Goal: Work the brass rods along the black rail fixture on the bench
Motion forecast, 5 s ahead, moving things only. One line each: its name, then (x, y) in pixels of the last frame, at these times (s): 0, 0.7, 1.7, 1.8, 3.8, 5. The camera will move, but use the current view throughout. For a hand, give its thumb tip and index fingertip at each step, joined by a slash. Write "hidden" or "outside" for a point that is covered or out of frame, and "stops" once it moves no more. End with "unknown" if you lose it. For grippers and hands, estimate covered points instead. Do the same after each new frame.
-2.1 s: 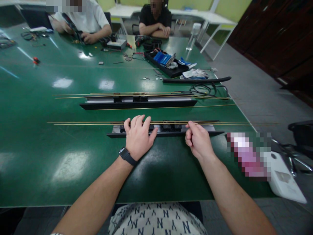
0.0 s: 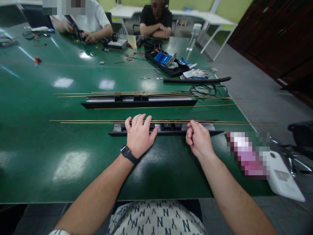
right hand: (190, 119)/(190, 125) (189, 119)/(188, 125) (190, 119)/(190, 125) (191, 119)/(190, 125) (265, 146)/(254, 148) unknown

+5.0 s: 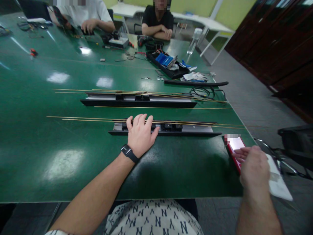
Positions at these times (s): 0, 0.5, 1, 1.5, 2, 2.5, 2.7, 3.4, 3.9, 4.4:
long thin brass rod: (168, 123) (168, 123) (168, 123) (168, 123) (169, 122) (172, 123) (172, 123) (172, 124) (173, 123) (175, 122)

